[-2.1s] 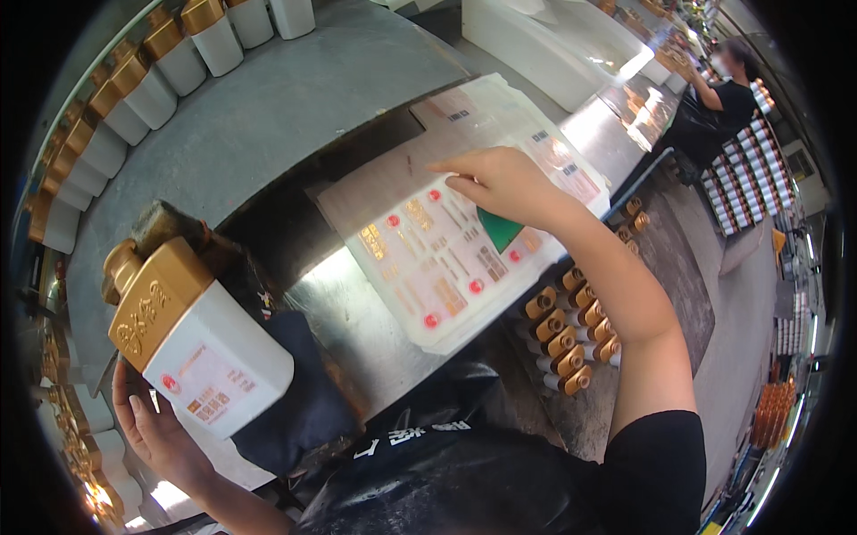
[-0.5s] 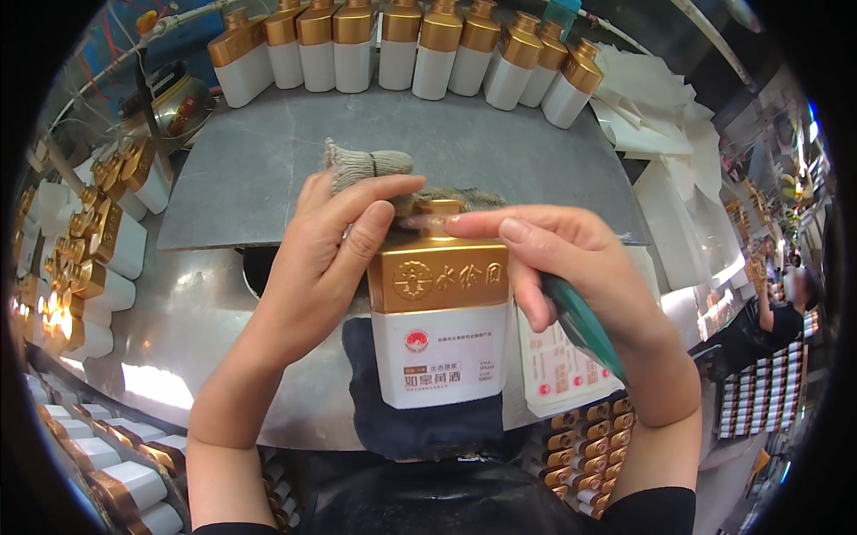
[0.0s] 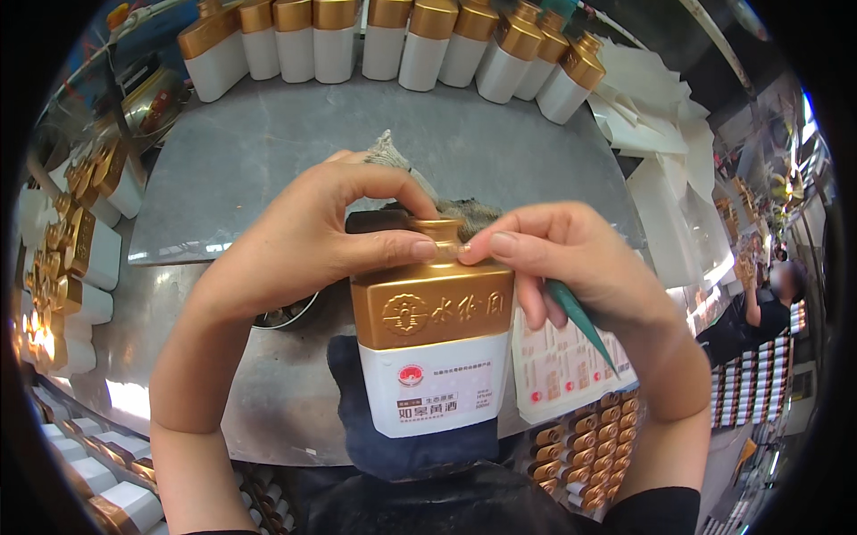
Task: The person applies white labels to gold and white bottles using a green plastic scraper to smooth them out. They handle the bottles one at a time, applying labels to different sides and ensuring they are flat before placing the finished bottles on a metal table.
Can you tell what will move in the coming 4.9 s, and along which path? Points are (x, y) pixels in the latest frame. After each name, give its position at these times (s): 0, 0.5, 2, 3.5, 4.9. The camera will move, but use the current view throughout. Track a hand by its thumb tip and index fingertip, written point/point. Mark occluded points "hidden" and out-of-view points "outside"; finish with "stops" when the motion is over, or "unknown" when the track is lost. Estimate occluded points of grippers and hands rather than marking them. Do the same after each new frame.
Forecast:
green plastic scraper: (578, 321) (556, 326) (550, 272) (599, 368) (516, 374)
rolled gray cloth: (388, 160) (403, 159) (404, 162) (441, 228) (400, 374)
left hand: (427, 250)/(414, 225) (427, 271)/(411, 226) (416, 278)/(403, 232) (468, 336)/(431, 248) (445, 448)/(417, 362)
right hand: (497, 238)/(471, 264) (468, 254)/(475, 258) (467, 256)/(463, 219) (571, 317)/(566, 304) (521, 368)/(534, 325)

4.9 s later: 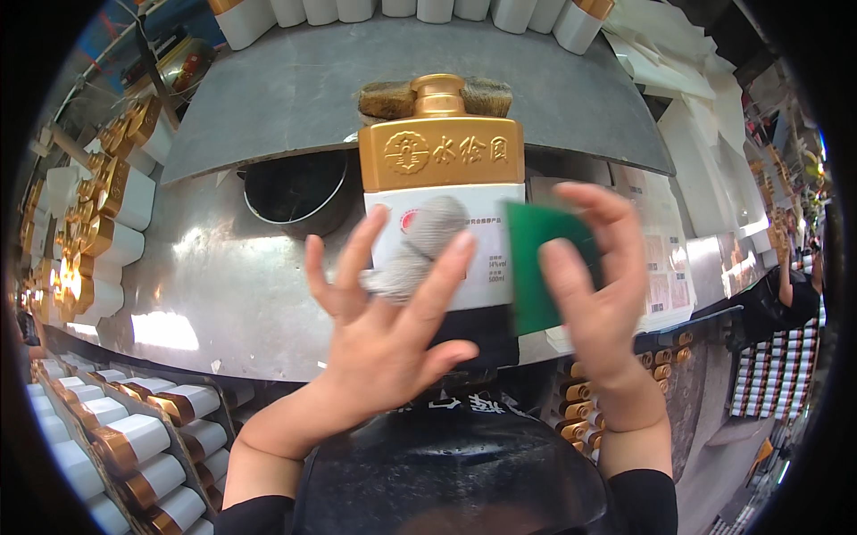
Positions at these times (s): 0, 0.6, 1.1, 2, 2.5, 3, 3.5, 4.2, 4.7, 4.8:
gold and white bottle: (443, 194) (443, 194) (444, 206) (689, 378) (614, 483) (600, 453) (598, 451) hidden hidden hidden
green plastic scraper: (546, 265) (406, 304) (624, 127) (734, 453) (608, 507) (586, 466) (583, 465) (683, 373) (689, 355) (686, 350)
rolled gray cloth: (420, 247) (302, 261) hidden hidden hidden hidden hidden hidden hidden hidden
left hand: (467, 341)/(438, 237) (329, 308)/(314, 239) (372, 200)/(400, 169) (263, 133)/(344, 96) (561, 57)/(551, 34) outside (119, 63)/(125, 45) (210, 96)/(200, 82) (257, 8)/(226, 14) (246, 13)/(217, 20)
right hand: (551, 258)/(562, 210) (458, 312)/(430, 302) (640, 87)/(612, 94) (756, 396)/(736, 391) (630, 481)/(623, 489) (606, 455)/(605, 458) (602, 455)/(604, 454) (706, 340)/(706, 333) (709, 310)/(709, 304) (706, 301)/(706, 293)

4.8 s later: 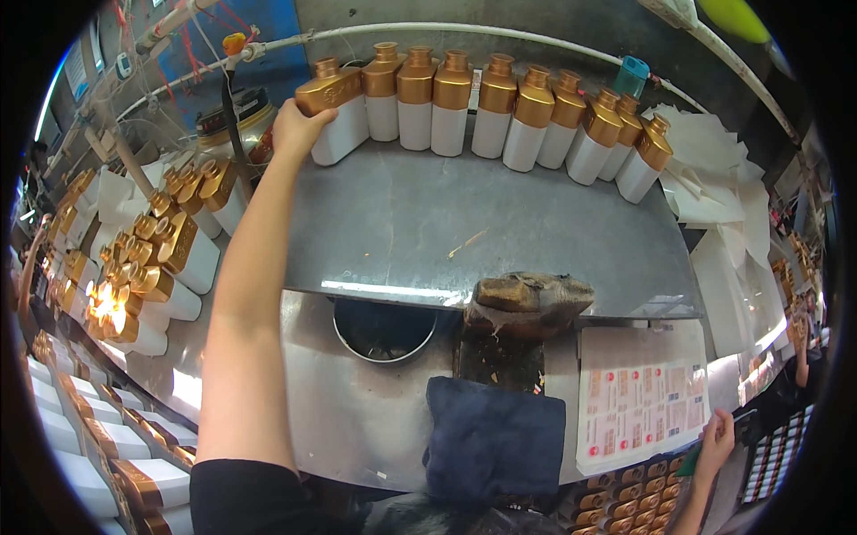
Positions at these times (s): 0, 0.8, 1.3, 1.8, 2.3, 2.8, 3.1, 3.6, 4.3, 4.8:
gold and white bottle: (335, 115) (481, 377) (458, 374) (515, 378) stops
green plastic scraper: (690, 461) (670, 474) (695, 428) (702, 401) (695, 431) (581, 453) (593, 456) (577, 458) (573, 464) (582, 457)
rolled gray cloth: hidden hidden hidden (385, 306) (435, 421) (426, 352) (428, 341) (426, 355) (430, 361) (422, 358)
label with text and barcode: hidden (700, 399) (693, 375) (703, 369) (685, 391) (506, 417) (521, 422) (518, 415) (518, 414) (514, 422)
left hand: (333, 112)/(303, 107) (418, 340)/(427, 321) (345, 319)/(367, 308) (358, 330)/(366, 291) (434, 443)/(470, 437) (497, 437)/(473, 347) (495, 410)/(466, 317) (511, 414)/(457, 311) (503, 437)/(453, 324) (494, 419)/(451, 321)
right hand: (713, 417)/(714, 410) (676, 428)/(681, 408) (700, 394)/(696, 382) (710, 370)/(713, 372) (707, 381)/(710, 376) (551, 395)/(560, 391) (565, 393)/(591, 345) (540, 407)/(581, 333) (541, 419)/(580, 341) (543, 419)/(577, 338)

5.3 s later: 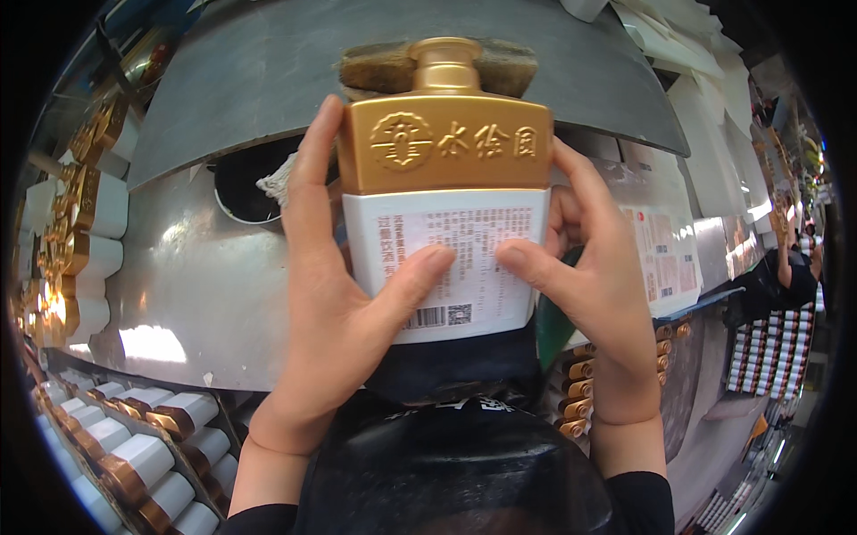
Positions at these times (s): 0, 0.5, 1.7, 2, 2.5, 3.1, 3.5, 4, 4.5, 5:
green plastic scraper: (553, 328) (557, 318) (551, 361) (576, 326) (556, 311) (628, 234) (616, 243) (484, 270) (494, 226) (542, 199)
rolled gray cloth: (279, 181) (274, 178) (292, 229) (288, 186) (271, 178) (275, 218) (289, 229) (302, 218) (288, 237) (289, 228)
left hand: (430, 245)/(328, 112) (429, 223)/(338, 109) (435, 317)/(329, 162) (408, 264)/(315, 135) (398, 217)/(330, 116) (401, 293)/(328, 154) (440, 316)/(336, 166) (446, 319)/(337, 166) (331, 318)/(323, 188) (327, 298)/(325, 183)
right hand: (503, 248)/(535, 148) (505, 239)/(534, 148) (505, 300)/(539, 188) (529, 238)/(554, 148) (509, 217)/(537, 136) (644, 134)/(577, 144) (638, 210)/(609, 161) (510, 264)/(494, 199) (519, 287)/(493, 282) (565, 260)/(554, 237)

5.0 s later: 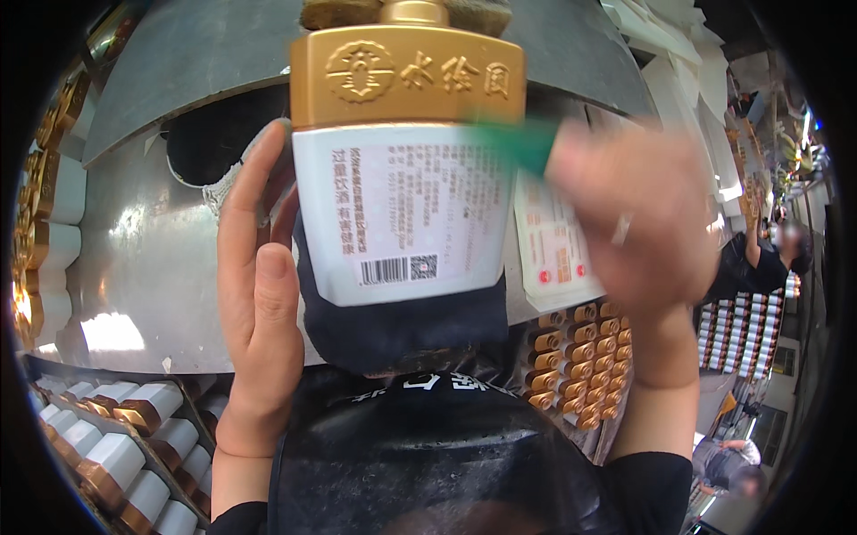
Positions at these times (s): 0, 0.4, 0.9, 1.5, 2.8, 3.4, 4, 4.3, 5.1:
green plastic scraper: (516, 143) (267, 200) (455, 200) (578, 259) (543, 362) (569, 351) (603, 333) (595, 351) (655, 276)
rolled gray cloth: (234, 177) (215, 184) (273, 174) (227, 215) (228, 227) (248, 232) (195, 183) (180, 160) (151, 110)
left hand: (271, 248)/(278, 133) (214, 237)/(243, 152) (230, 235)/(260, 158) (390, 300)/(262, 170) (254, 273)/(254, 213) (369, 323)/(331, 217) (252, 271)/(265, 217) (221, 291)/(229, 265) (105, 125)/(127, 94)
right hand: (541, 211)/(530, 181) (378, 207)/(317, 200) (459, 260)/(432, 235) (581, 222)/(545, 178) (519, 305)/(509, 268) (543, 298)/(527, 262) (658, 290)/(647, 261) (574, 306)/(559, 295) (660, 225)/(657, 221)

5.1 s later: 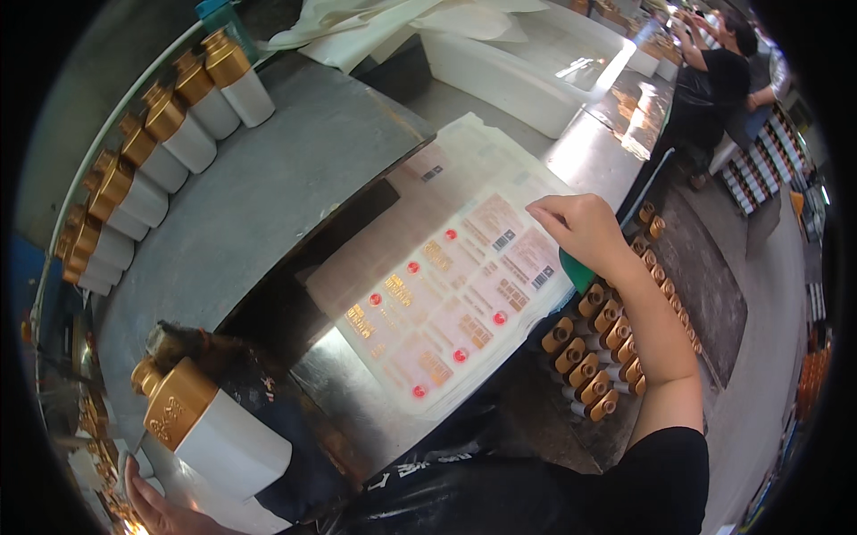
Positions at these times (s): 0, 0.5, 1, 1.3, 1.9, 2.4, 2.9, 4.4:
gold and white bottle: (212, 428) (212, 428) (220, 432) (230, 440) (203, 423) (192, 445) (202, 429) (233, 462)
green plastic scraper: (577, 269) (532, 294) (464, 212) (461, 210) (463, 255) (284, 512) (288, 497) (628, 385)
rolled gray cloth: (134, 461) (137, 468) (147, 457) (155, 451) (175, 436) (162, 470) (176, 451) (399, 210)
label with red logo: (459, 253) (459, 253) (413, 221) (422, 219) (403, 214) (232, 458) (235, 442) (605, 310)
left hand: (127, 477)/(124, 457) (144, 482)/(139, 461) (152, 472)/(150, 453) (158, 468)/(157, 450) (220, 479)/(192, 440) (203, 497)/(168, 439) (254, 474)/(182, 430) (440, 234)/(430, 248)
right hand: (539, 214)/(538, 208) (477, 251)/(457, 241) (415, 191)/(401, 193) (409, 201)/(406, 196) (418, 212)/(424, 205) (214, 447)/(227, 443) (226, 434)/(239, 430) (642, 300)/(636, 304)

